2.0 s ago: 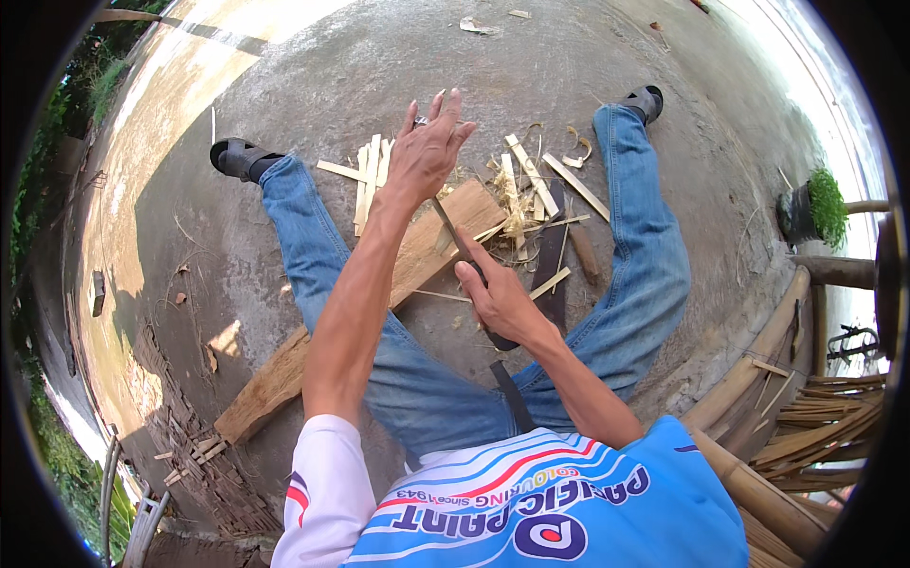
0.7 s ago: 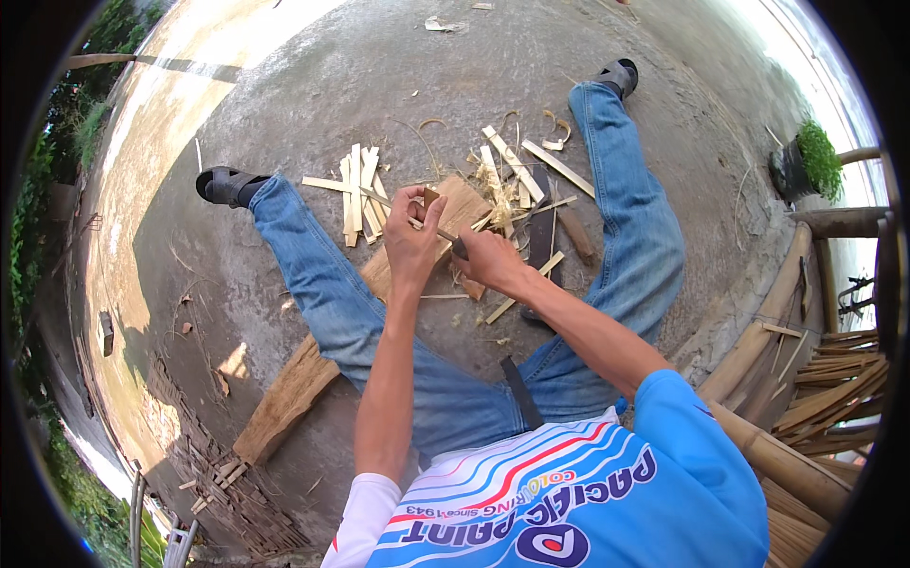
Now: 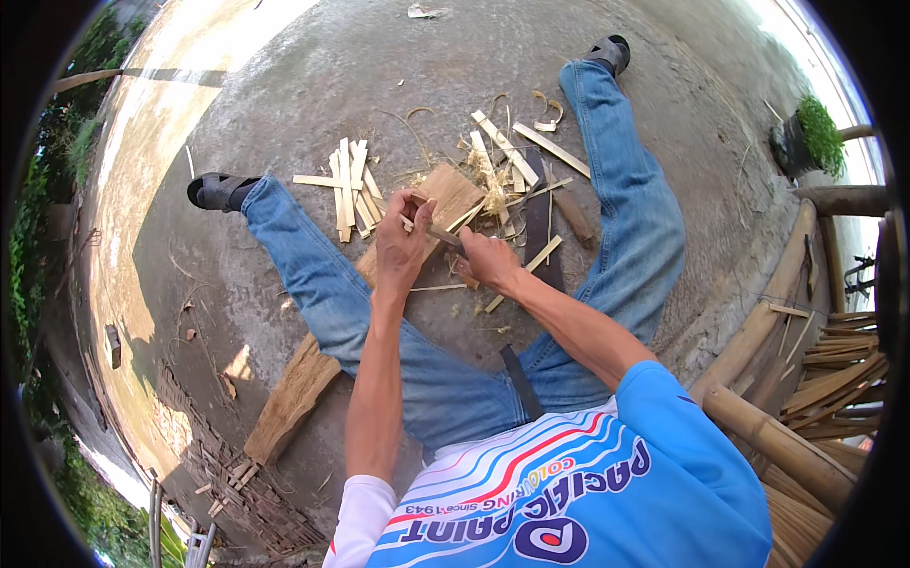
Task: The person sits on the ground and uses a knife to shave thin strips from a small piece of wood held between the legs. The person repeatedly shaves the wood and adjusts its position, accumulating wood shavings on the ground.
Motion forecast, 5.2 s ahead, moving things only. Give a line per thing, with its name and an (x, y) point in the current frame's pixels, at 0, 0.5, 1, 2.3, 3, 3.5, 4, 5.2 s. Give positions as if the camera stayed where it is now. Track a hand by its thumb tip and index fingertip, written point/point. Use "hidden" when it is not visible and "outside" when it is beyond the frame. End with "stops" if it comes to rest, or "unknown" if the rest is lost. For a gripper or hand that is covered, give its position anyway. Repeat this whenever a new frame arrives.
large knife with black handle: (445, 237) (460, 250) (428, 281) (439, 267) (423, 248) (461, 223) (459, 225) (419, 223)
flat bamboo strip: (412, 210) (374, 255) (371, 273) (356, 222) (402, 260) (371, 270) (384, 255) (418, 226)
left hand: (434, 197)/(426, 197) (326, 246)/(316, 227) (334, 276)/(326, 259) (371, 227)/(376, 225) (407, 293)/(419, 297) (370, 280)/(381, 261) (355, 253)/(356, 231) (424, 232)/(414, 218)
right hand: (457, 261)/(471, 244) (450, 260)/(467, 268) (422, 294)/(440, 294) (438, 292)/(452, 298) (459, 272)/(468, 261) (451, 257)/(457, 263) (440, 271)/(453, 271) (437, 239)/(418, 228)

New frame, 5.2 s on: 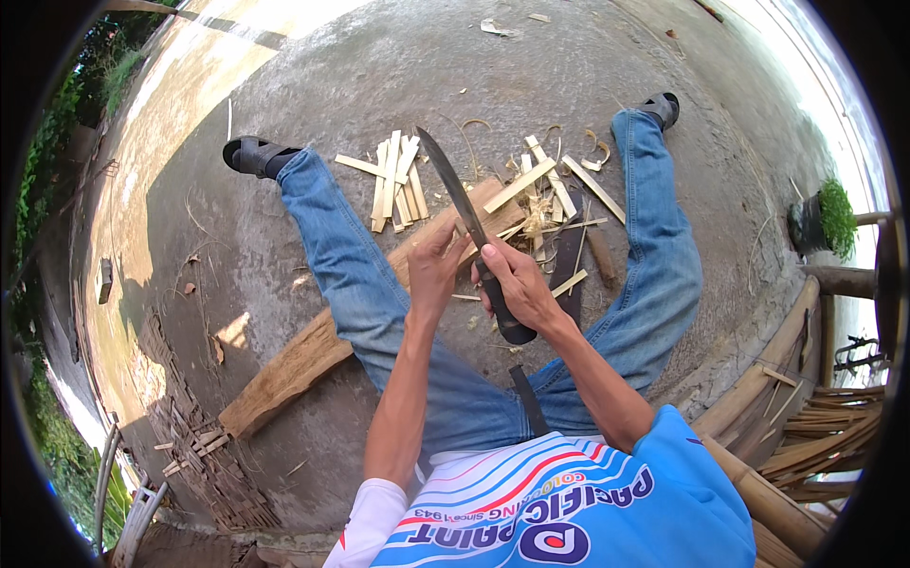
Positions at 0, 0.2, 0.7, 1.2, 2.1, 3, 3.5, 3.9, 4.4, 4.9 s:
large knife with black handle: (472, 227) (471, 226) (472, 227) (471, 229) (463, 226) (422, 251) (434, 253) (462, 223) (475, 221) (472, 226)
flat bamboo strip: (461, 231) (460, 232) (461, 231) (462, 232) (457, 233) (438, 254) (443, 254) (466, 230) (471, 216) (469, 221)
left hand: (466, 238)/(458, 223) (467, 238)/(459, 222) (467, 239)/(458, 221) (464, 237)/(461, 219) (450, 265)/(421, 236) (414, 272)/(414, 266) (414, 272)/(418, 267) (417, 271)/(424, 268) (413, 260)/(428, 261) (451, 206)/(453, 223)
right hand: (488, 246)/(467, 232) (487, 246)/(467, 232) (487, 246)/(467, 232) (483, 254)/(474, 229) (481, 253)/(471, 226) (449, 278)/(441, 239) (453, 288)/(444, 237) (471, 270)/(467, 220) (480, 261)/(492, 204) (482, 265)/(485, 231)

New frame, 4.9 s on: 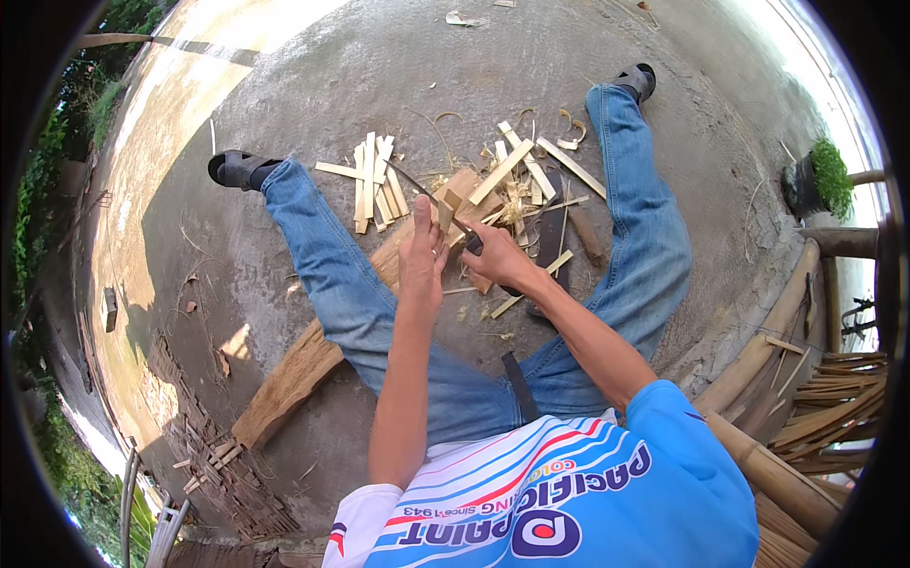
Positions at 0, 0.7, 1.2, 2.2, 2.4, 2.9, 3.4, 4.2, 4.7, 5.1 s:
large knife with black handle: (451, 217) (452, 207) (456, 212) (461, 234) (461, 228) (476, 237) (461, 213) (443, 220) stops
flat bamboo strip: (445, 213) (447, 187) (453, 180) (457, 186) (446, 180) (423, 215) (435, 220) stops
left hand: (420, 201)/(431, 217) (444, 173)/(430, 186) (447, 181)/(401, 189) (443, 175)/(461, 176) (432, 170)/(451, 165) (391, 183)/(417, 196) (446, 225)/(439, 214) stops
right hand: (464, 256)/(464, 221) (469, 239)/(472, 224) (475, 245)/(481, 227) (480, 251)/(488, 239) (477, 252)/(484, 237) (471, 257)/(477, 257) (460, 249)/(456, 220) (459, 237)/(438, 238) (459, 238)/(439, 237) (455, 241)/(444, 220)

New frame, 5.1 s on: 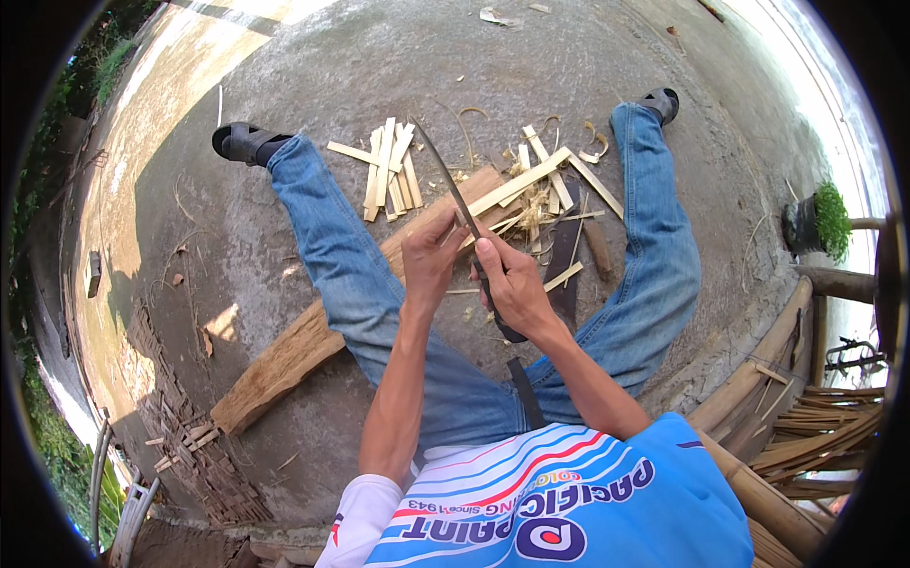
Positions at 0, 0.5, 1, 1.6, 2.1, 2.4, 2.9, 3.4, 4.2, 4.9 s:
large knife with black handle: (471, 223) (468, 221) (488, 203) (489, 199) (490, 194) (464, 216) (473, 214) (479, 209) (492, 202) (477, 204)
flat bamboo strip: (459, 222) (458, 219) (467, 217) (464, 195) (461, 196) (468, 203) (471, 212) (469, 209) (483, 187) (475, 182)
left hand: (466, 228)/(457, 206) (466, 228)/(461, 205) (448, 248)/(416, 218) (418, 265)/(399, 250) (410, 274)/(396, 261) (407, 268)/(396, 257) (404, 273)/(398, 265) (449, 212)/(458, 234) (492, 166)/(468, 185) (472, 178)/(469, 189)
right hand: (482, 241)/(470, 218) (483, 242)/(468, 220) (502, 221)/(483, 211) (498, 222)/(480, 201) (502, 215)/(476, 201) (468, 232)/(467, 209) (469, 258)/(477, 216) (474, 247)/(479, 209) (486, 227)/(491, 192) (490, 232)/(497, 210)

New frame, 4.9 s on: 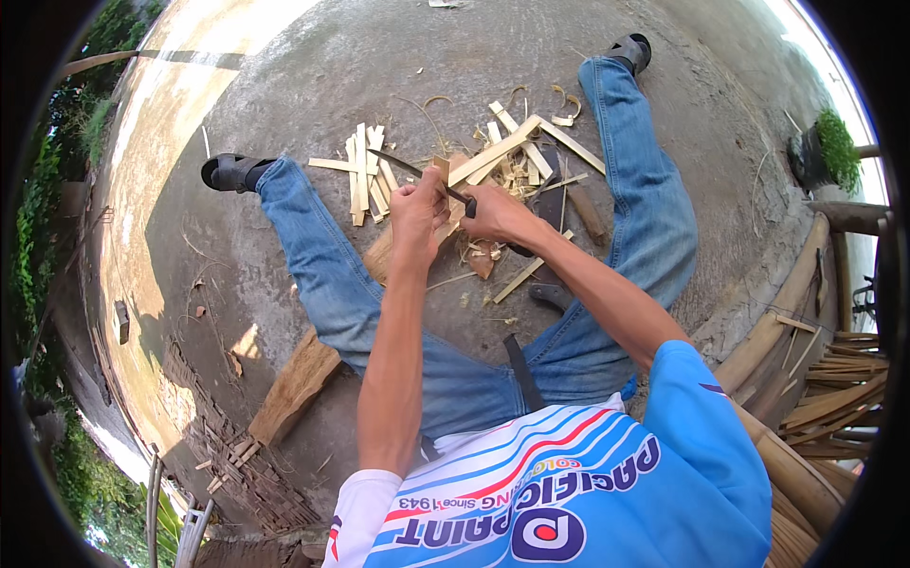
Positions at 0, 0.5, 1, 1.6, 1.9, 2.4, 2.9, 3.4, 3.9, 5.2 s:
large knife with black handle: (449, 193) (456, 205) (457, 213) (464, 234) (482, 214) (453, 205) (451, 211) stops
flat bamboo strip: (439, 173) (449, 185) (442, 180) (412, 223) (405, 213) (422, 208) (433, 210) (432, 209) (434, 207) (440, 207)
left hand: (434, 171)/(436, 181) (436, 189)/(427, 200) (425, 187)/(422, 187) (377, 217)/(397, 219) (394, 209)/(403, 211) (433, 215)/(414, 186) (442, 217)/(412, 184) (444, 216)/(420, 181) (446, 216)/(424, 179) (444, 215)/(432, 183)
right hand: (466, 219)/(472, 195) (474, 235)/(488, 226) (471, 243)/(483, 233) (477, 259)/(488, 264) (480, 241)/(493, 244) (454, 234)/(450, 210) (465, 222)/(449, 238) (456, 221)/(455, 255) (456, 217)/(452, 247) (459, 220)/(443, 212)

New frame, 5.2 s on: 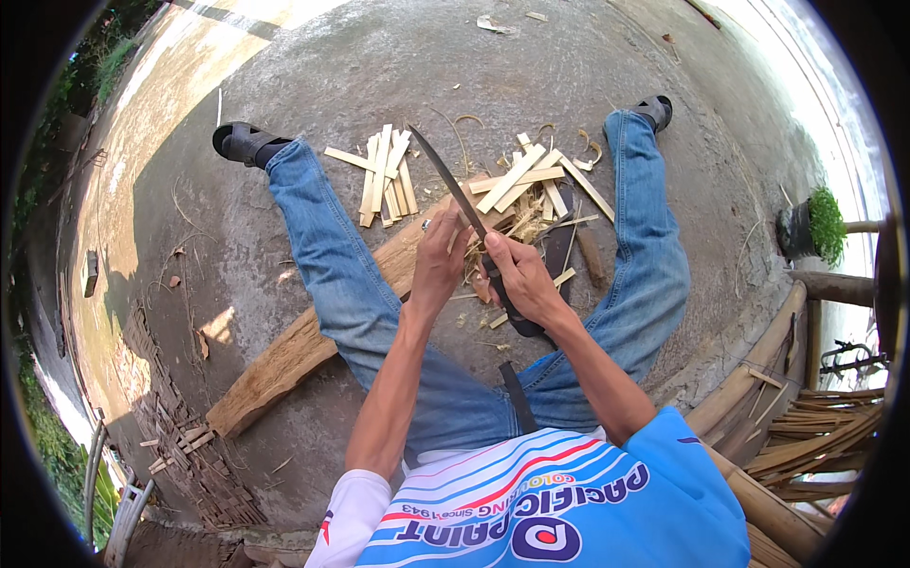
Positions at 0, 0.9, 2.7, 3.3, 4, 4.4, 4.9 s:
large knife with black handle: (476, 224) (473, 225) (439, 247) (417, 270) (418, 279) (438, 259) (456, 237)
flat bamboo strip: (465, 222) (462, 222) (433, 266) (420, 257) (422, 266) (430, 261) (438, 225)
left hand: (467, 231)/(462, 196) (465, 230)/(461, 196) (417, 269)/(425, 270) (400, 289)/(416, 290) (400, 283)/(419, 297) (418, 264)/(428, 280) (380, 279)/(412, 292)
right hand: (491, 238)/(470, 228) (488, 239)/(469, 223) (460, 266)/(447, 243) (446, 303)/(430, 270) (440, 296)/(430, 268) (456, 274)/(442, 256) (475, 255)/(460, 234)

